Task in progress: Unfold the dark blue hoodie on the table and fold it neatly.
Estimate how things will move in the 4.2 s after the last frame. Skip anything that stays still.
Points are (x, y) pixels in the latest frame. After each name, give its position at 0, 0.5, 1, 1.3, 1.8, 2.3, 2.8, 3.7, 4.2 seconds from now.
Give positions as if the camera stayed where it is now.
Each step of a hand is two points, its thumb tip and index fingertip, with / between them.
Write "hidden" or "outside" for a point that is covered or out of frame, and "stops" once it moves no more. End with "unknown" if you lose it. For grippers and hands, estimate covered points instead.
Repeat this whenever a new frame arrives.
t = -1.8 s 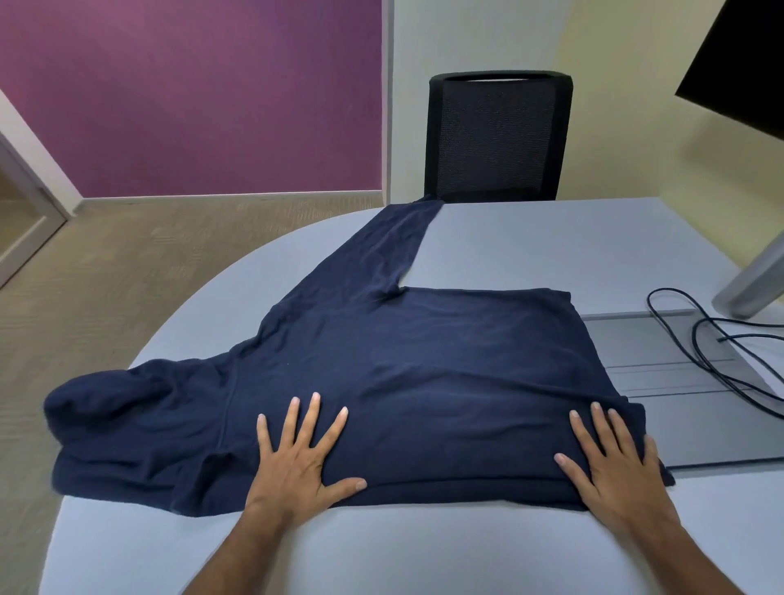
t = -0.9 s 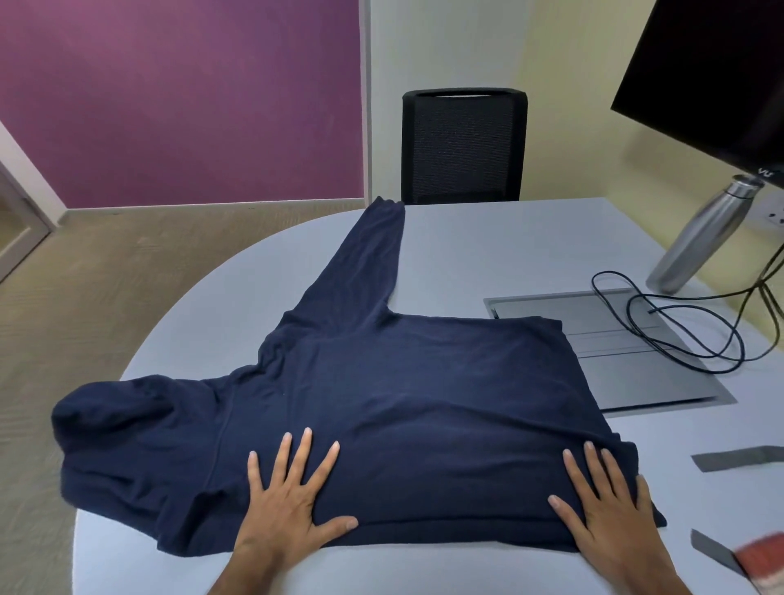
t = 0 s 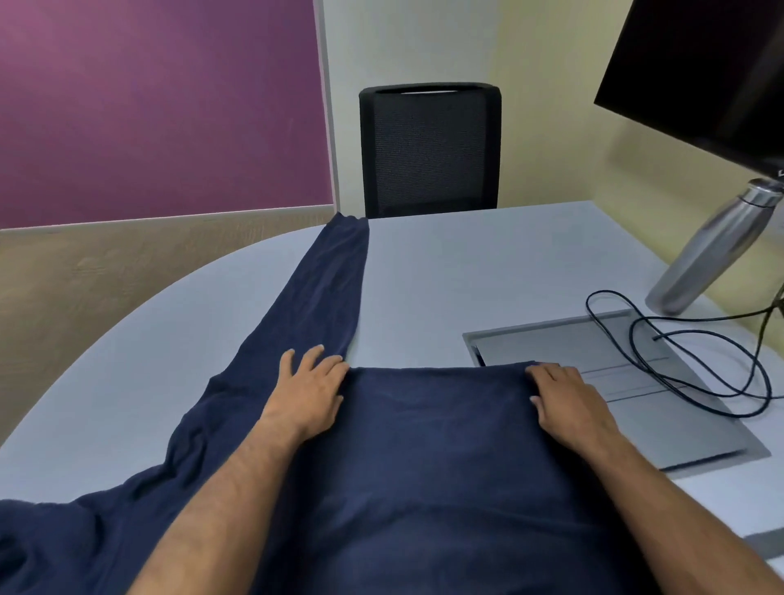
dark blue hoodie: (361, 497) (372, 483) (358, 508) (341, 564) (342, 577) (319, 568) (314, 548) (301, 574) (300, 566)
left hand: (340, 388)/(345, 355) (340, 368)/(348, 363) (315, 417)/(312, 422) (314, 506)/(305, 520) (311, 563)/(304, 576) (360, 564)/(368, 545) (179, 454)/(198, 382) (118, 571)/(120, 571) (160, 473)/(131, 471)
right hand: (538, 396)/(531, 367) (531, 384)/(515, 366) (597, 462)/(565, 437) (622, 520)/(592, 495) (615, 568)/(606, 554) (540, 511)/(530, 462) (521, 519)/(528, 465) stops

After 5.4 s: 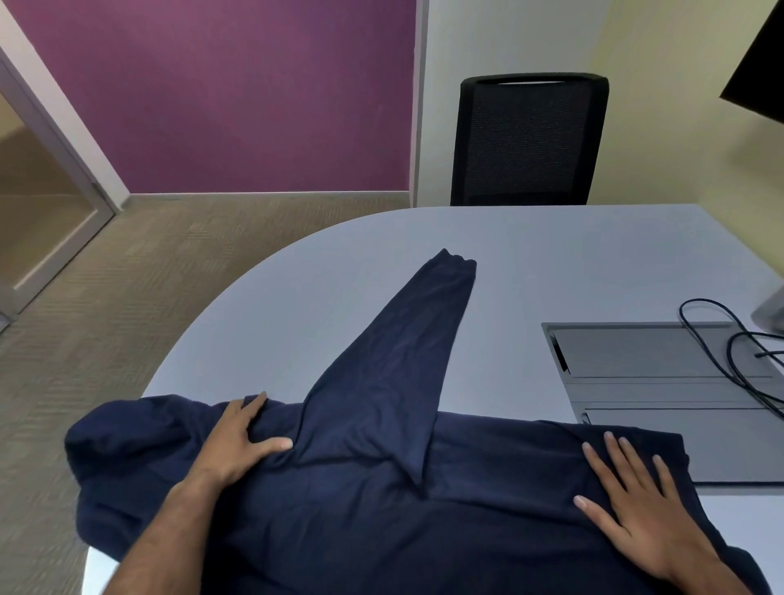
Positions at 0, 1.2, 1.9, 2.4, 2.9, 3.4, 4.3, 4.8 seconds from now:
dark blue hoodie: (386, 497) (386, 407) (388, 430) (377, 493) (393, 529) (391, 525) (393, 528) (377, 532)
left hand: (294, 443)/(265, 396) (453, 387)/(430, 370) (422, 407)/(425, 397) (381, 454)/(394, 437) (368, 582)/(371, 563) (412, 523)/(405, 466) (376, 506)/(339, 424) (150, 469)/(121, 462)
right hand: (589, 498)/(600, 455) (479, 293)/(465, 273) (529, 325)/(520, 320) (616, 408)/(598, 384) (666, 535)/(653, 516) (599, 542)/(605, 522) (611, 542)/(626, 473) (357, 448)/(363, 444)

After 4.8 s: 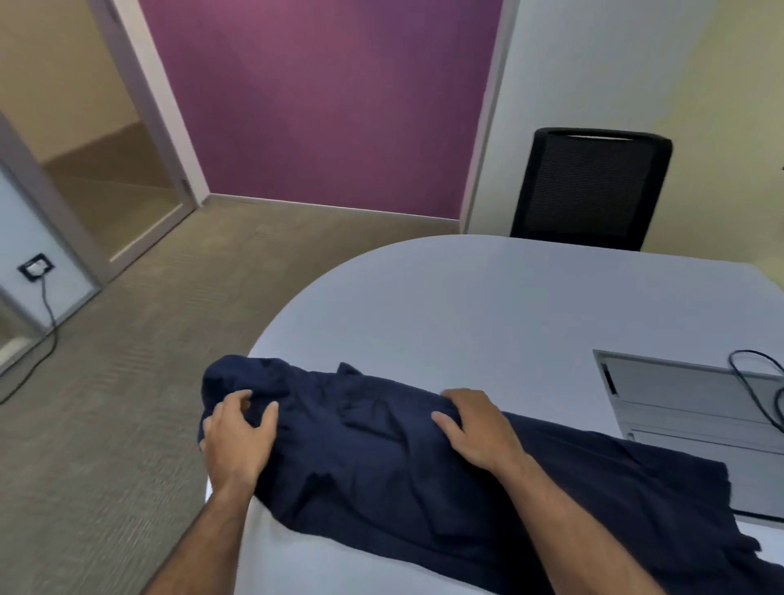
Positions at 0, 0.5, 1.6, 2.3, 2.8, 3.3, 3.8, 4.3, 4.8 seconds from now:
dark blue hoodie: (447, 485) (351, 446) (482, 487) (517, 503) (512, 505) (490, 502) (494, 498) (515, 501) (474, 485)
left hand: (272, 405)/(249, 397) (224, 407)/(210, 418) (441, 504)/(437, 495) (415, 431)/(427, 400) (493, 484)/(470, 420) (533, 530)/(506, 462) (535, 531)/(502, 472) (704, 459)/(664, 462) (490, 440)/(494, 389)
right hand: (437, 414)/(439, 414) (284, 358)/(290, 345) (453, 410)/(440, 406) (493, 468)/(508, 481) (612, 487)/(623, 492) (684, 523)/(751, 540) (682, 531)/(711, 532) (660, 479)/(678, 462) (572, 452)/(558, 431)

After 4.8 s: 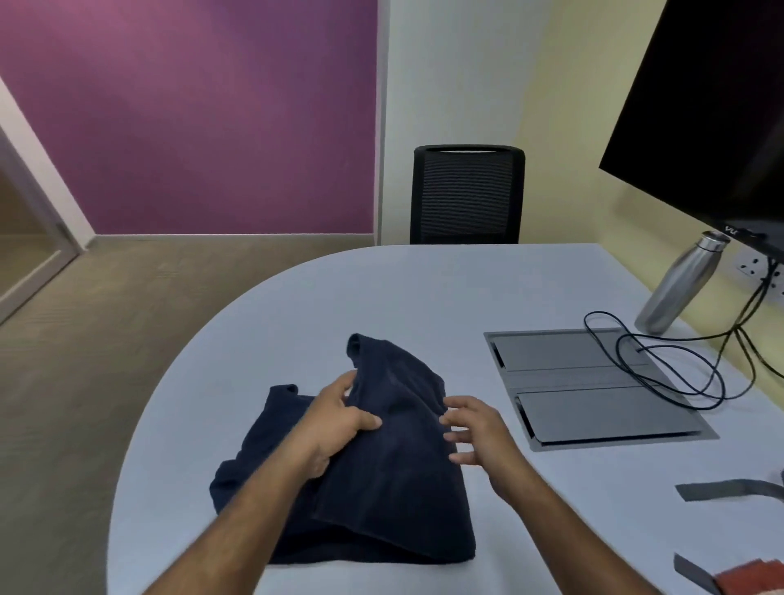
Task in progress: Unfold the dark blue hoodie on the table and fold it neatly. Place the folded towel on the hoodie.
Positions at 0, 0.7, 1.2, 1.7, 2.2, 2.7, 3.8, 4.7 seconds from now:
dark blue hoodie: (368, 466) (322, 471) (320, 474) (367, 439) (431, 387) (424, 455) stops
red and cream striped towel: (752, 579) (752, 579) (752, 579) (752, 579) (752, 579) (752, 579) (752, 579) outside
left hand: (379, 424)/(380, 379) (295, 471)/(285, 419) (304, 482)/(285, 425) (365, 467)/(320, 415) (368, 394)/(384, 395) (401, 468)/(393, 425) (622, 549)/(591, 502) outside
right hand: (446, 418)/(440, 405) (366, 479)/(383, 430) (367, 464)/(391, 455) (384, 407)/(377, 375) (446, 471)/(421, 421) (417, 489)/(427, 441) (694, 564)/(713, 535) outside

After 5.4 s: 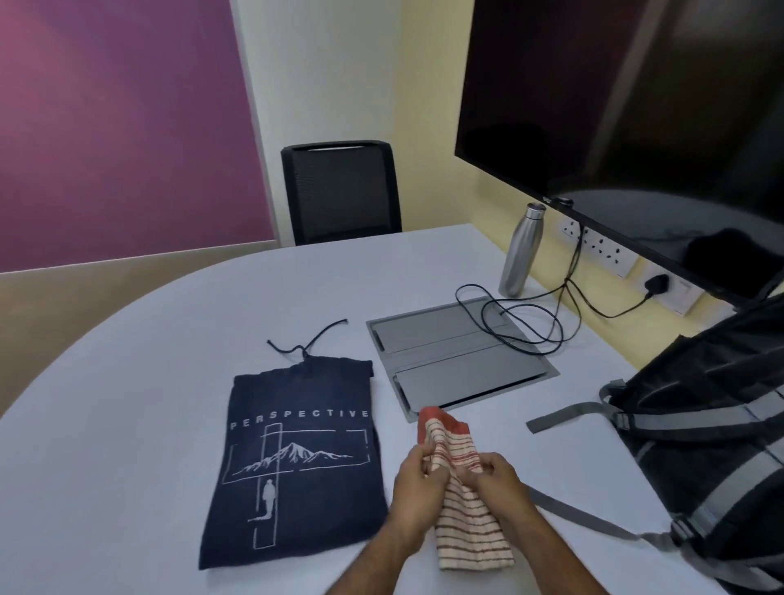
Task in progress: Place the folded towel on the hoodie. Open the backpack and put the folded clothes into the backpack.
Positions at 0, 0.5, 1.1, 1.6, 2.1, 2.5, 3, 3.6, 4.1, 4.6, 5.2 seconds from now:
dark blue hoodie: (296, 456) (296, 456) (304, 453) (336, 472) (388, 490) (392, 486) (348, 422) stops
red and cream striped towel: (461, 491) (310, 421) (279, 446) (314, 464) (371, 489) (375, 491) (379, 445) stops
blue and black backpack: (717, 442) (717, 442) (717, 442) (717, 442) (717, 442) (717, 442) (717, 442) outside outside outside (738, 499)
left hand: (439, 467)/(442, 446) (295, 408)/(300, 382) (292, 474)/(255, 419) (322, 499)/(286, 431) (374, 527)/(339, 444) (371, 520)/(328, 440) (472, 435)/(461, 384) outside outside outside (645, 486)/(635, 445)
right hand: (458, 470)/(465, 464) (339, 424)/(339, 391) (270, 483)/(318, 419) (297, 507)/(346, 441) (347, 536)/(401, 467) (359, 535)/(404, 465) (652, 483)/(692, 460) outside outside outside outside

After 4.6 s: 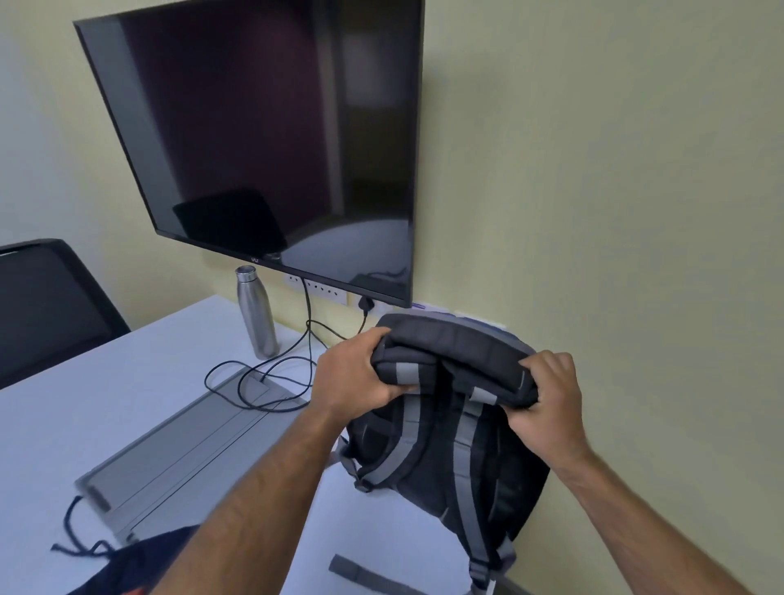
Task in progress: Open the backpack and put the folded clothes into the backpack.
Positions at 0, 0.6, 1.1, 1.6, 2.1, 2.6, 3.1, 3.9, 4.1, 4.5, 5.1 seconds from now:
blue and black backpack: (447, 423) (410, 479) (398, 501) (392, 505) (389, 499) (383, 494) (388, 501) (390, 513) (393, 515) (391, 513) (392, 506)
left hand: (417, 385)/(397, 335) (330, 538)/(315, 500) outside outside (454, 479)/(477, 462) (462, 490)/(480, 482) (461, 474)/(477, 469) (458, 574)/(437, 543) (440, 562)/(422, 554) (439, 530)/(424, 536) outside
right hand: (512, 399)/(517, 374) (469, 548)/(484, 545) outside outside/(475, 566) (492, 454)/(486, 433) (489, 446)/(479, 442) (504, 489)/(496, 490) (520, 565)/(514, 566) (513, 576)/(508, 579) outside outside/(412, 579)

